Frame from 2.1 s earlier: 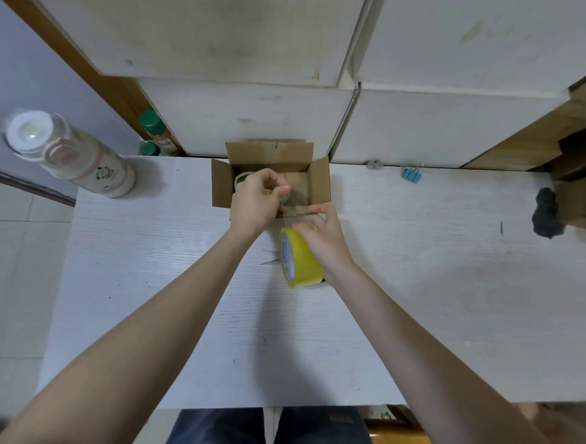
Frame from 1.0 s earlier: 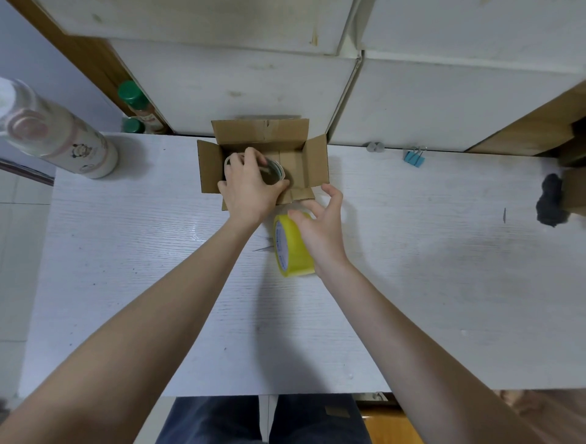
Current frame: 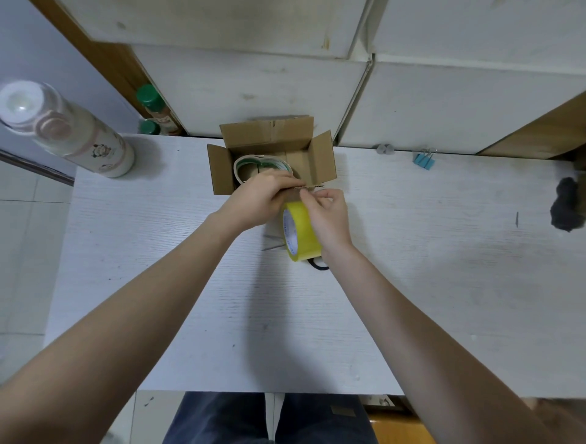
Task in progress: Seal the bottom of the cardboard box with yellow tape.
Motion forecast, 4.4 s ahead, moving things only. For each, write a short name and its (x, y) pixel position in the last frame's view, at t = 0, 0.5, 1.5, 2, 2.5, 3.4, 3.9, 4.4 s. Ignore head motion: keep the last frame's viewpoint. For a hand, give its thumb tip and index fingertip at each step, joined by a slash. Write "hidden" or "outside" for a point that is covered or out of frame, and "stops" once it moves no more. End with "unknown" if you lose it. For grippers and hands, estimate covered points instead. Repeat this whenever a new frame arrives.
small open cardboard box: (272, 157) (270, 160) (264, 162) (260, 159) (247, 161) (246, 177) stops
yellow tape roll: (300, 231) (299, 225) (301, 222) (300, 226) (281, 231) (275, 239) (273, 237) (267, 237)
black-handled scissors: (311, 257) (311, 257) (311, 257) (311, 257) (311, 257) (305, 250) (304, 258) (346, 199)
white and green tape roll: (263, 167) (259, 169) (240, 180) (231, 175) (226, 176) (234, 185) stops
left hand: (291, 188)/(303, 181) (298, 176)/(306, 196) (296, 170)/(287, 188) (297, 181)/(278, 184) (278, 184)/(268, 185) (254, 209)/(248, 217) (264, 213)/(257, 194) (266, 206)/(266, 196)
right hand: (300, 190)/(315, 196) (301, 182)/(306, 191) (286, 194)/(286, 214) (284, 197)/(282, 211) (270, 213)/(269, 222) (314, 254)/(316, 235) (318, 251)/(319, 233) (353, 207)/(353, 197)

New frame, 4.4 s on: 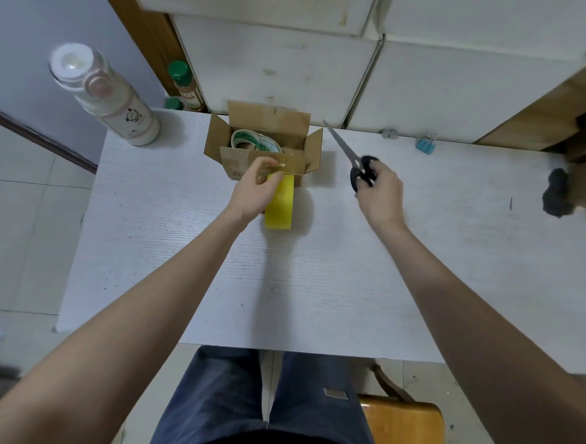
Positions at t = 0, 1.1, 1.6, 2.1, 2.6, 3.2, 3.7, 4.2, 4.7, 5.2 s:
yellow tape roll: (279, 201) (261, 212) (247, 208) (247, 207) (248, 208) (247, 210) (246, 210) (248, 207) (243, 206) (238, 207)
black-handled scissors: (354, 161) (282, 142) (302, 204) (298, 204) (295, 202) (314, 218) (313, 223) stops
left hand: (280, 171)/(280, 164) (274, 179)/(275, 171) (261, 181)/(271, 166) (261, 181)/(270, 167) (263, 179)/(270, 165) (261, 180)/(269, 165) (263, 178)/(269, 166) (266, 175)/(275, 177) (269, 175)/(269, 179) (262, 178)/(268, 171)
right hand: (360, 177)/(360, 169) (284, 151)/(291, 137) (294, 209)/(316, 239) (289, 209)/(313, 235) (286, 208)/(310, 229) (300, 227)/(329, 240) (342, 216)/(339, 219) (269, 171)/(279, 164) (271, 175)/(283, 173) (285, 176)/(282, 173)

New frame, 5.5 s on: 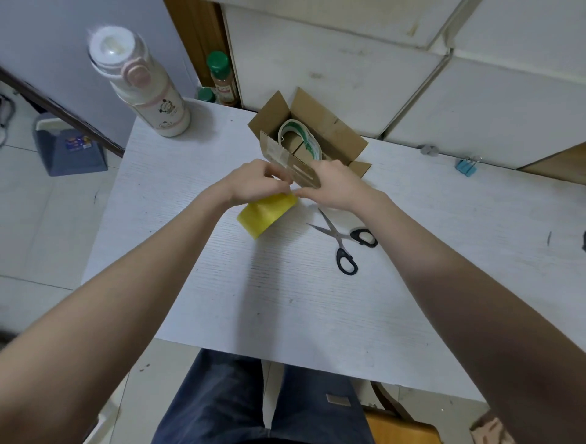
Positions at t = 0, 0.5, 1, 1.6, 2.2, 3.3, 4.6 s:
small open cardboard box: (308, 139) (327, 171) (327, 171) (327, 171) (327, 171) (327, 171) (314, 142)
yellow tape roll: (267, 211) (319, 184) (375, 120) (392, 105) (394, 129) (405, 163) (411, 223)
white and green tape roll: (299, 141) (308, 147) (318, 154) (318, 154) (318, 154) (318, 154) (306, 143)
left hand: (289, 188)/(294, 182) (337, 141)/(347, 142) (368, 78)/(380, 58) (369, 40)/(384, 42) (413, 74)/(406, 66) (423, 63)/(383, 18) (349, 179)/(346, 171)
right hand: (294, 190)/(310, 184) (368, 113)/(347, 132) (370, 122)/(418, 55) (386, 88)/outside (396, 104)/(423, 59) (402, 107)/(414, 103) (408, 179)/(408, 183)

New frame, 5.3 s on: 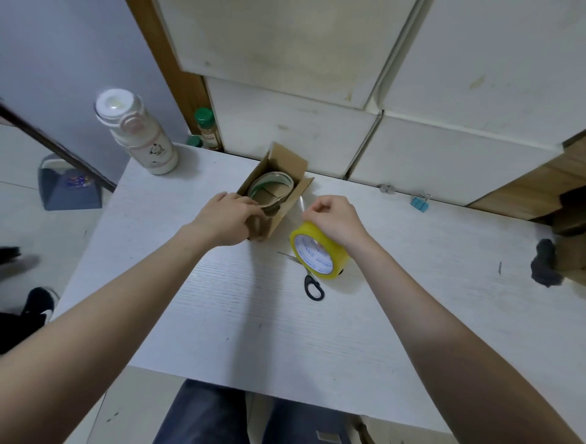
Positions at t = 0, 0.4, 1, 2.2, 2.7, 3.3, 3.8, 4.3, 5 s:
small open cardboard box: (273, 190) (269, 194) (269, 194) (273, 197) (276, 200) (275, 199) (276, 200) (275, 199) (279, 202)
yellow tape roll: (319, 250) (324, 247) (304, 237) (313, 240) (313, 254) (304, 259) (303, 260) (304, 260) (313, 264)
white and green tape roll: (271, 189) (270, 191) (277, 188) (280, 191) (284, 192) stops
left hand: (241, 218)/(265, 210) (286, 230)/(272, 231) (277, 231)/(272, 213) (283, 222)/(288, 208) (291, 211)/(286, 213) (290, 210)/(282, 214) (290, 210)/(283, 213) (293, 213)/(284, 215) (292, 215)/(286, 217)
right hand: (304, 213)/(305, 216) (311, 205)/(311, 215) (286, 197)/(292, 204) (296, 201)/(299, 209) (296, 218)/(300, 224) (292, 219)/(298, 228) (295, 221)/(299, 229) (293, 218)/(301, 229) (291, 231)/(310, 236)

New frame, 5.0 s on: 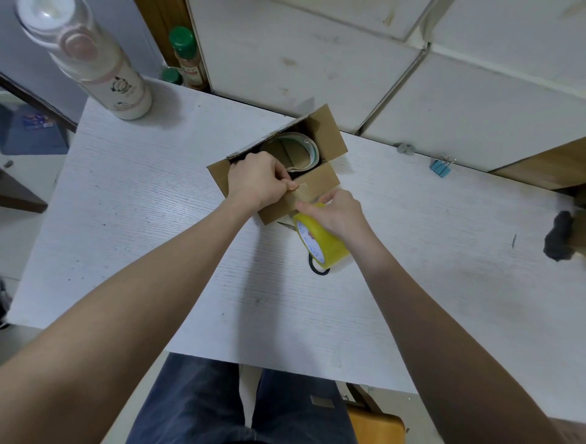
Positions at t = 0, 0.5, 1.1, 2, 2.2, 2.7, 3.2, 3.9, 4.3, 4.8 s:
small open cardboard box: (281, 163) (277, 158) (276, 157) (277, 156) (277, 155) (278, 155) (278, 144) (283, 141) (283, 138) (296, 135)
yellow tape roll: (320, 237) (316, 230) (315, 228) (312, 220) (313, 219) (308, 217) (302, 198) (311, 198) (307, 191) (315, 202)
white and green tape roll: (291, 152) (288, 149) (288, 149) (287, 149) (286, 150) (288, 147) (289, 143) (292, 139) (291, 133) (305, 128)
left hand: (296, 178)/(289, 180) (293, 174)/(285, 176) (294, 174)/(284, 177) (293, 172)/(286, 177) (293, 169)/(286, 175) (278, 205)/(291, 172) (273, 171)/(293, 157) (300, 155)/(303, 152) (299, 146)/(297, 153) (305, 134)/(303, 144)
right hand: (295, 199)/(316, 204) (296, 194)/(299, 204) (296, 202)/(295, 207) (290, 186)/(299, 188) (288, 174)/(299, 180) (295, 168)/(293, 180) (299, 181)/(297, 190) (296, 167)/(294, 187) (299, 176)/(294, 178) (307, 170)/(304, 188)

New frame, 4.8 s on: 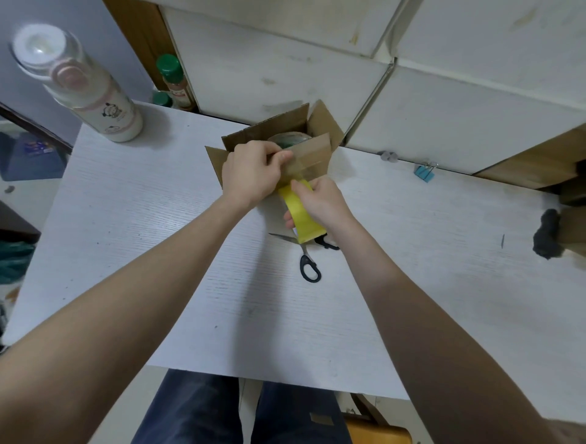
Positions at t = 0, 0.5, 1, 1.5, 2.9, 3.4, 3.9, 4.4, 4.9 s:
yellow tape roll: (301, 211) (303, 218) (299, 214) (294, 228) (262, 221) (242, 214) (239, 218) stops
black-handled scissors: (304, 246) (304, 246) (304, 246) (304, 246) (329, 264) (330, 234) (286, 211) (274, 195) (280, 195)
white and green tape roll: (287, 141) (300, 150) (295, 144) (290, 143) (287, 150) stops
left hand: (287, 147)/(286, 157) (286, 172)/(287, 172) (287, 156)/(285, 163) (279, 152)/(278, 152) (268, 183)/(272, 168) (248, 177)/(265, 157) (245, 185)/(261, 162) (248, 186)/(261, 161) (248, 184)/(262, 157)
right hand: (291, 181)/(290, 198) (301, 186)/(299, 212) (291, 199)/(290, 208) (282, 198)/(284, 219) (332, 260)/(345, 249) (322, 237)/(330, 240) (286, 210)/(306, 237) (280, 199)/(304, 222) (291, 203)/(311, 212)

